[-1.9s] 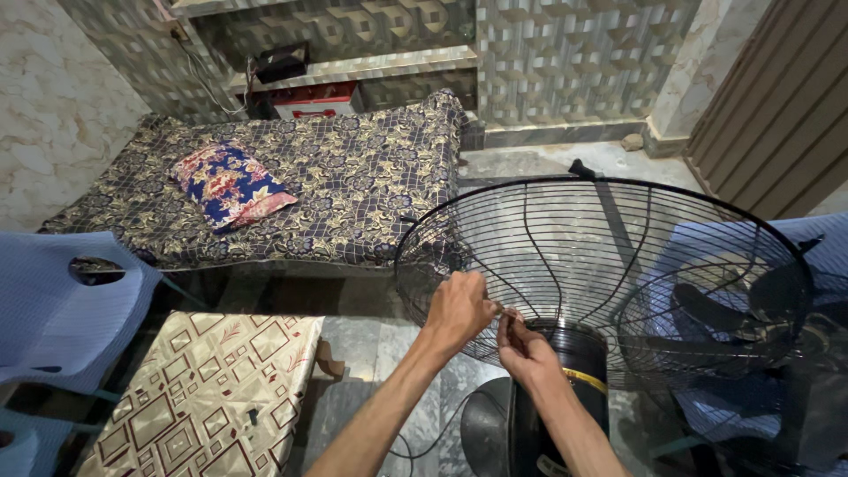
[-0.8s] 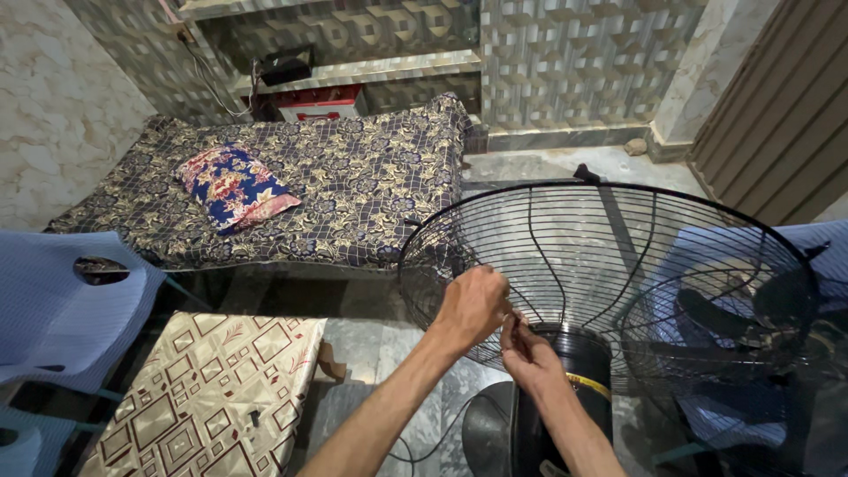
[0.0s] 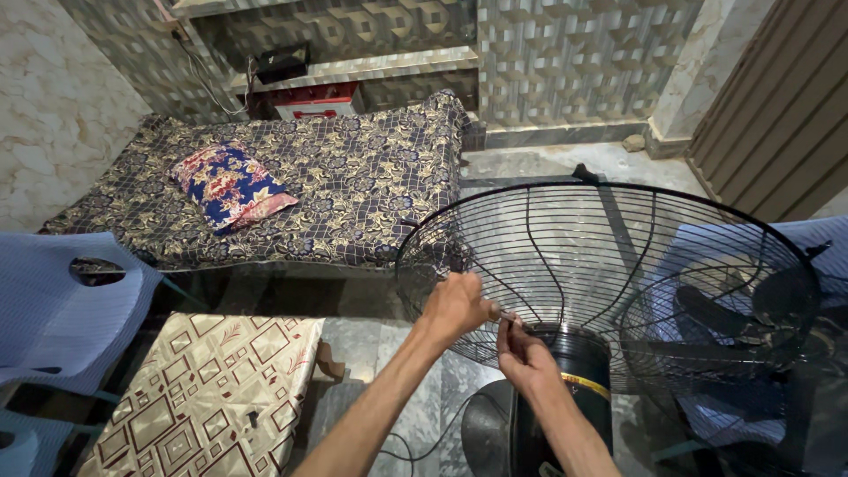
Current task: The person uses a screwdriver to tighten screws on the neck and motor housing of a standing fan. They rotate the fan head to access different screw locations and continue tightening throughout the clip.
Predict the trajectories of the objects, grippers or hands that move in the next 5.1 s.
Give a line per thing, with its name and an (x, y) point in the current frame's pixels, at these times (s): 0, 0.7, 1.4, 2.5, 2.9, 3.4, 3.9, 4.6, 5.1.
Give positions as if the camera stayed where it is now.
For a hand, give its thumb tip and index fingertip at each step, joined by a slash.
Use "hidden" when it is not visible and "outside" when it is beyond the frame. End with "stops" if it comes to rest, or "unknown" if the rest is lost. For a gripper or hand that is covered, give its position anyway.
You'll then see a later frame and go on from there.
left hand: (494, 304)/(475, 299) (491, 301)/(476, 291) (497, 305)/(477, 302) (494, 309)/(473, 305) (496, 309)/(472, 295) (497, 305)/(473, 297) (491, 303)/(478, 295) (500, 307)/(481, 304) (497, 302)/(493, 297)

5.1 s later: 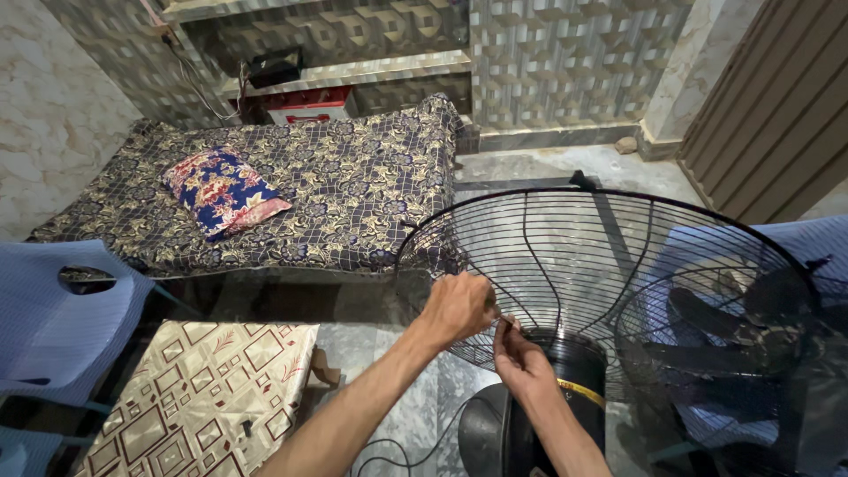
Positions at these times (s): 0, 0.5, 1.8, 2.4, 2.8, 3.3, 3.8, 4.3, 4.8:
left hand: (490, 308)/(486, 302) (492, 315)/(474, 317) (493, 310)/(475, 302) (494, 309)/(477, 310) (492, 313)/(474, 316) (491, 316)/(478, 323) stops
right hand: (519, 328)/(516, 322) (519, 329)/(516, 320) (548, 343)/(559, 320) (544, 357)/(555, 318) (546, 357)/(547, 319) (551, 333)/(558, 311) (522, 257)/(524, 187) (510, 272)/(514, 191) (506, 270)/(514, 189)

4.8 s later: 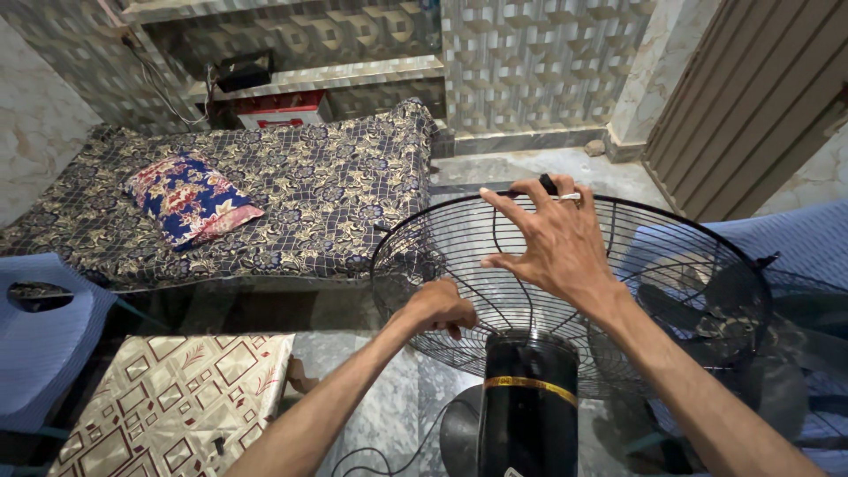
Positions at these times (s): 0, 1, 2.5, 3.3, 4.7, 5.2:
left hand: (466, 322)/(458, 325) (483, 317)/(477, 303) (501, 322)/(493, 298) (491, 313)/(487, 290) (490, 319)/(483, 293) (479, 318)/(474, 319)

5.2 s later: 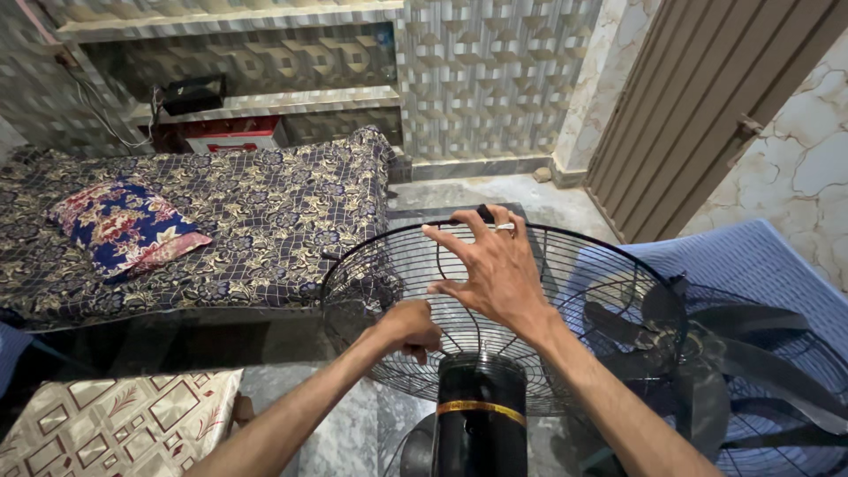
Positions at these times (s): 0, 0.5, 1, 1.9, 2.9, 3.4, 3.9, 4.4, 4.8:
left hand: (430, 344)/(425, 345) (423, 346)/(412, 339) (421, 340)/(407, 343) (429, 351)/(421, 356) (413, 356)/(404, 357) (423, 357)/(409, 367) (419, 353)/(412, 355) (406, 364)/(400, 363) (423, 358)/(422, 352)

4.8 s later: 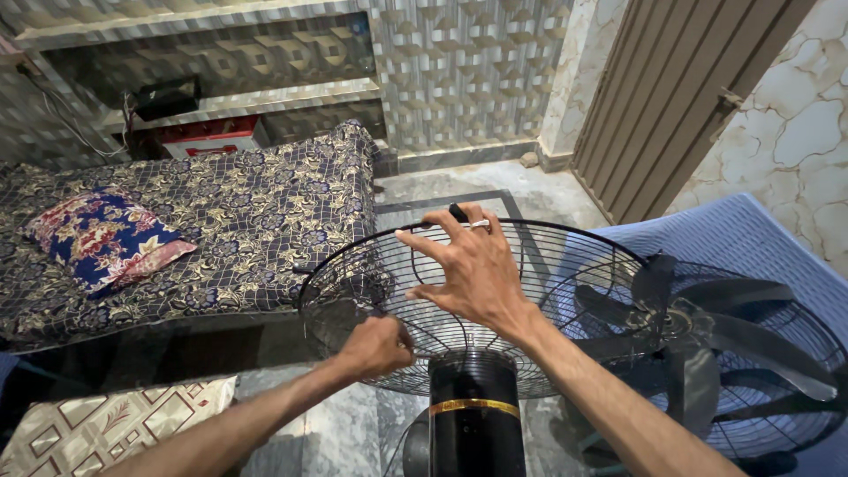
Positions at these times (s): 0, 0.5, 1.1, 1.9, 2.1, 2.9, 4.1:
left hand: (410, 357)/(409, 351) (404, 354)/(405, 355) (407, 351)/(405, 355) (410, 354)/(404, 353) (410, 355)/(405, 354) (409, 358)/(411, 355) (401, 360)/(393, 365)

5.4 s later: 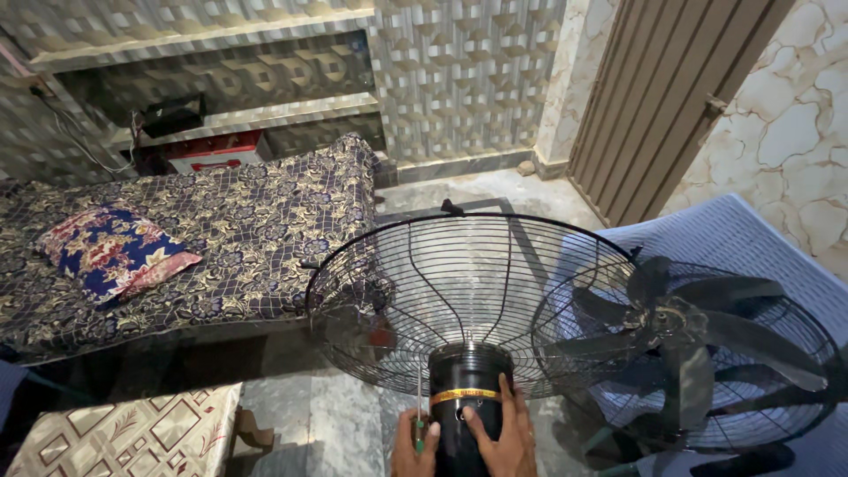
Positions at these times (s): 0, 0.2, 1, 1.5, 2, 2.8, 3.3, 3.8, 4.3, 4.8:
green-handled screwdriver: (420, 413) (420, 412) (430, 435) (442, 447) (466, 382) (469, 393) stops
left hand: (435, 427)/(422, 416) (436, 425)/(430, 409) (446, 429)/(435, 417) (455, 432)/(439, 420) (477, 412)/(464, 386) (478, 404)/(466, 378) (476, 405)/(460, 371) (474, 402)/(457, 370) (473, 397)/(461, 372) (475, 400)/(464, 372)
right hand: (466, 410)/(507, 373) (465, 412)/(508, 373) (470, 418)/(507, 369) (476, 418)/(503, 365) (482, 416)/(487, 370) (484, 415)/(484, 370) (479, 414)/(484, 372) stops

